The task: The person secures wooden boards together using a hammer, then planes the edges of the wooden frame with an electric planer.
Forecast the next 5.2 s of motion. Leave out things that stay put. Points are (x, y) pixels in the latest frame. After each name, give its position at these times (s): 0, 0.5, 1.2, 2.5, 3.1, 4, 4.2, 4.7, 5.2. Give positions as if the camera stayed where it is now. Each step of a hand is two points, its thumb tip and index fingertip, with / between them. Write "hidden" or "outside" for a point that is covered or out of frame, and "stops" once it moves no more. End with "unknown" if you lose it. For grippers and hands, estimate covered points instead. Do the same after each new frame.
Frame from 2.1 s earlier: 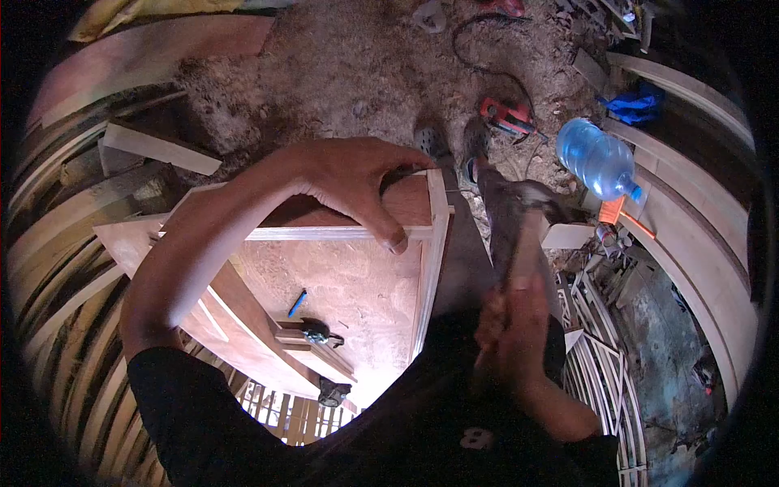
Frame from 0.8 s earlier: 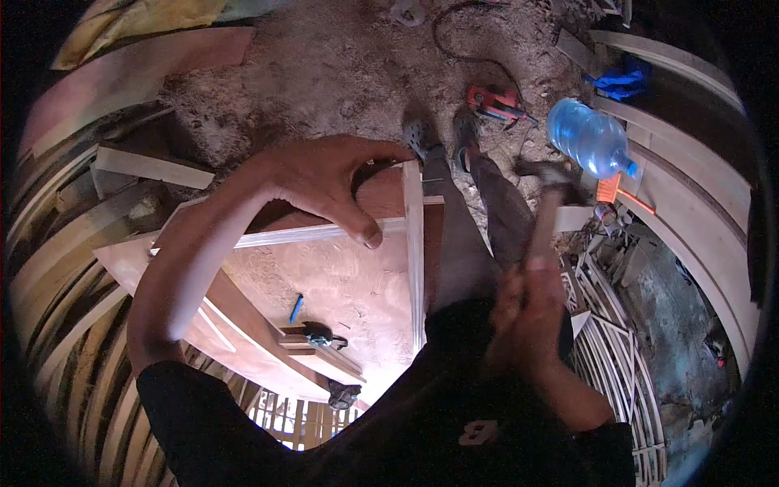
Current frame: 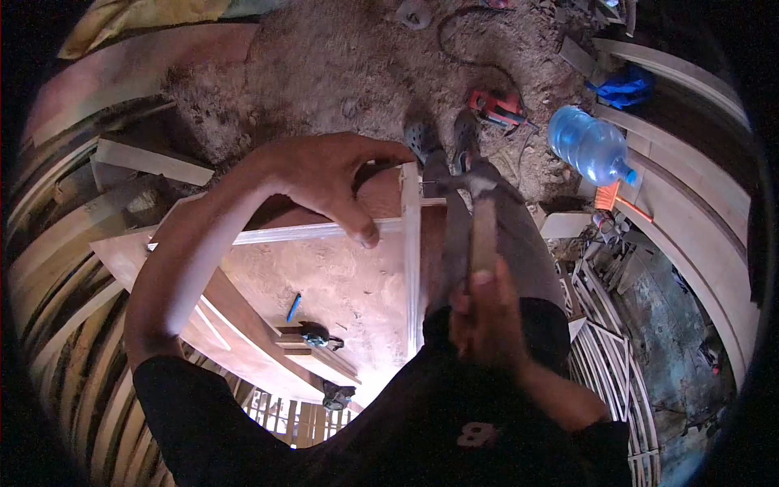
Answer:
wooden-handled claw hammer: (483, 246) (543, 244) (503, 243) (536, 223) (537, 222) (496, 226) (489, 231) (502, 234) (470, 232)
left hand: (360, 242)/(405, 162) (360, 244)/(405, 168) (347, 248)/(401, 168) (386, 310)/(338, 292) (414, 245)/(392, 221) (422, 243)/(393, 218) (418, 238)/(392, 220) (418, 238)/(398, 224) (420, 241)/(399, 219)
right hand: (523, 261)/(503, 273) (542, 252)/(516, 267) (480, 281)/(467, 280) (531, 236)/(527, 245) (535, 242)/(529, 241) (494, 247)/(485, 247) (483, 253)/(474, 243) (496, 249)/(489, 251) (465, 241)/(459, 253)

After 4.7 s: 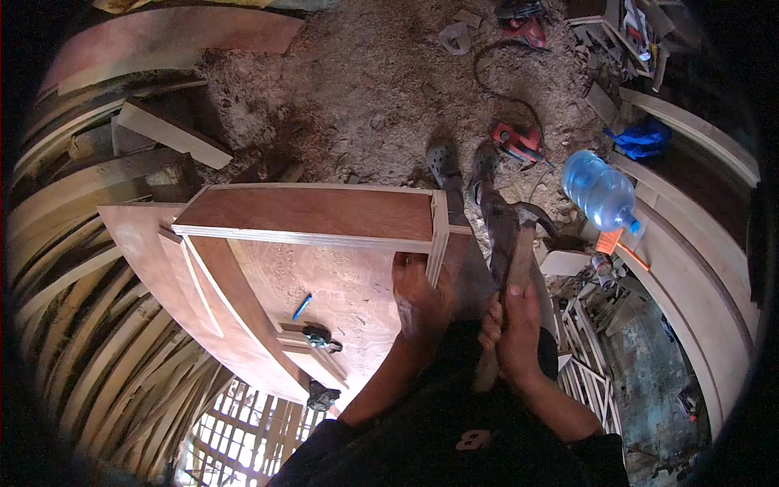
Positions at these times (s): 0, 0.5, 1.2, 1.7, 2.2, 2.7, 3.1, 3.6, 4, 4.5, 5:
wooden-handled claw hammer: (519, 270) (492, 265) (490, 275) (522, 276) (486, 272) (476, 275) (512, 271) (496, 272) (468, 280) (479, 274) (482, 274)
left hand: (442, 263)/(426, 247) (443, 265)/(428, 242) (440, 262)/(425, 237) (435, 265)/(422, 239) (436, 261)/(423, 238) (435, 261)/(413, 238) (433, 262)/(414, 238) (435, 267)/(413, 244) (433, 262)/(411, 240) stops
right hand: (511, 283)/(504, 283) (487, 272)/(478, 282) (485, 286)/(474, 299) (515, 283)/(506, 283) (485, 281)/(473, 289) (480, 285)/(471, 289) (498, 285)/(488, 277) (479, 293)/(473, 280) (489, 284)/(482, 283) (472, 287)/(463, 288) (466, 288)/(463, 286)

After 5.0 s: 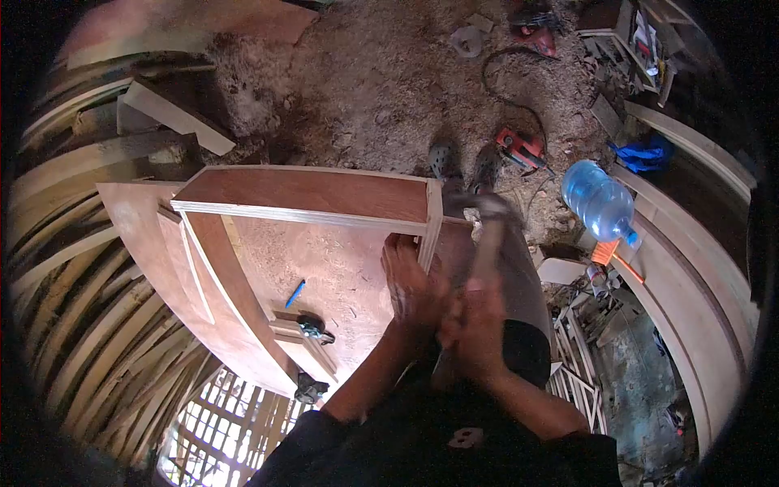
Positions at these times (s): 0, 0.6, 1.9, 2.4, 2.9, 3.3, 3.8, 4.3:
wooden-handled claw hammer: (482, 268) (619, 289) (445, 291) (341, 303) (359, 276) (367, 272) (588, 274) (502, 249)
left hand: (430, 255)/(412, 227) (442, 289)/(404, 235) (408, 325)/(398, 319) (401, 329)/(398, 321) (402, 330)/(396, 321) (403, 330)/(393, 322) (427, 342)/(377, 322) (441, 233)/(403, 200)
right hand: (465, 281)/(461, 279) (624, 288)/(613, 287) (467, 351)/(473, 309) (347, 351)/(350, 317) (360, 316)/(369, 283) (365, 315)/(377, 281) (585, 312)/(578, 294) (504, 273)/(496, 266)

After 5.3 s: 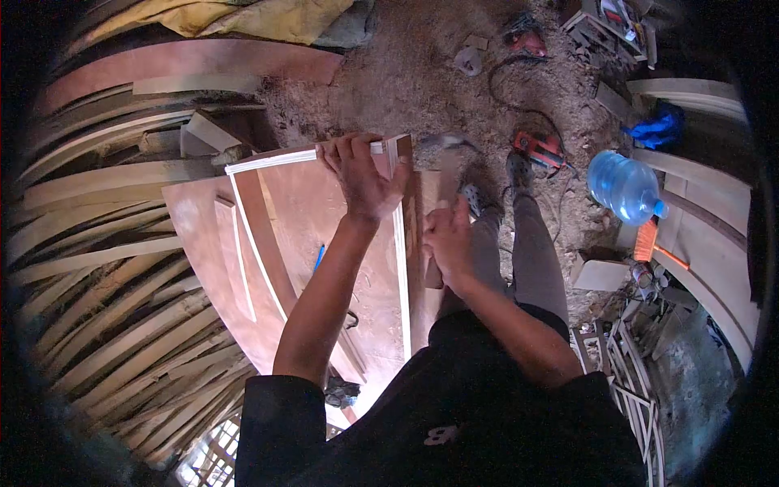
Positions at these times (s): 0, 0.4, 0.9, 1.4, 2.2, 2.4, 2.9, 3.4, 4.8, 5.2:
wooden-handled claw hammer: (446, 195) (431, 194) (540, 196) (347, 252) (310, 206) stops
left hand: (401, 158)/(372, 137) (399, 159)/(374, 136) (391, 175)/(345, 138) (410, 313)/(372, 294) (555, 325)/(559, 326) (561, 323)/(568, 317) (480, 386)/(482, 381) (509, 376)/(516, 372) (493, 426)/(498, 423) (489, 436)/(494, 433)
right hand: (433, 208)/(439, 199) (420, 209)/(426, 200) (529, 217)/(533, 201) (359, 284)/(350, 251) (333, 287)/(305, 272) (391, 315)/(363, 307) (424, 425)/(405, 415) (478, 413)/(463, 407) (613, 350)/(611, 349) (578, 406)/(590, 399)

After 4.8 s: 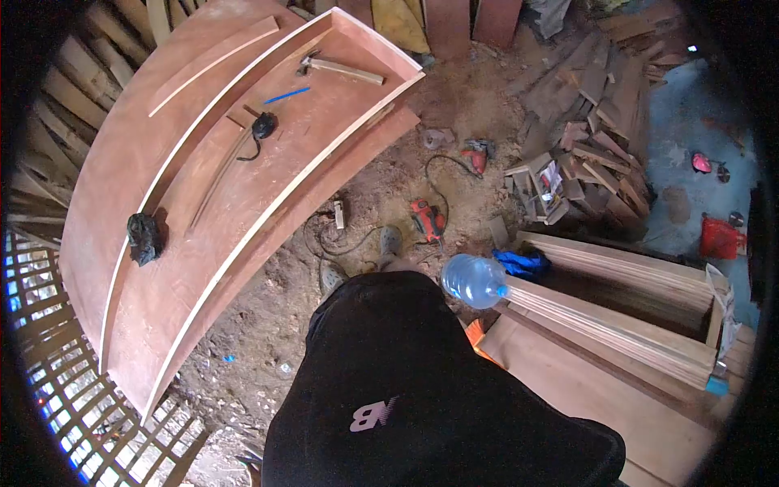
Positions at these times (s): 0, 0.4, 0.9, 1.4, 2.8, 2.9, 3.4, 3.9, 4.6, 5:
left hand: (302, 353)/(306, 357) (298, 355)/(302, 360) (293, 330)/(303, 337) (316, 282)/(329, 296) (414, 95)/(396, 80) (414, 93)/(399, 80) (407, 100)/(402, 91) (413, 89)/(408, 84) (346, 157)/(333, 143) (307, 255)/(301, 254)
right hand: (454, 326)/(448, 334) (449, 291)/(455, 305) (417, 265)/(421, 282) (436, 194)/(438, 208) (419, 92)/(413, 81) (416, 91)/(408, 79) (413, 94)/(407, 75) (417, 90)/(414, 82) (461, 182)/(464, 181) (437, 213)/(439, 218)

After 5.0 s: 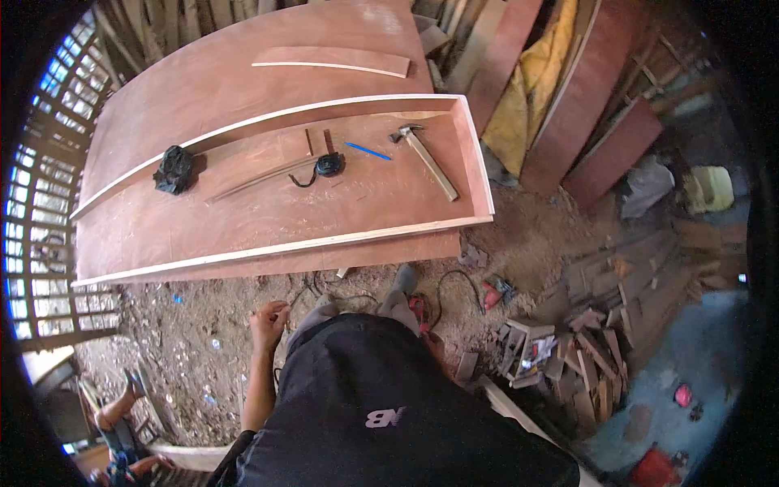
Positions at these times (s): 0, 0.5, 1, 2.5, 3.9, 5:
red electric planer: (421, 317) (421, 317) (421, 317) (418, 324) (394, 356) (395, 339)
left hand: (288, 306)/(285, 301) (277, 300)/(276, 307) (268, 340)/(269, 351) (341, 228)/(336, 201) (377, 244)/(376, 231) (270, 386)/(256, 372)
right hand: (421, 333)/(420, 337) (394, 380)/(392, 384) (412, 362)/(415, 361) (407, 332)/(419, 327) (393, 362)/(398, 354) (385, 346)/(396, 330)

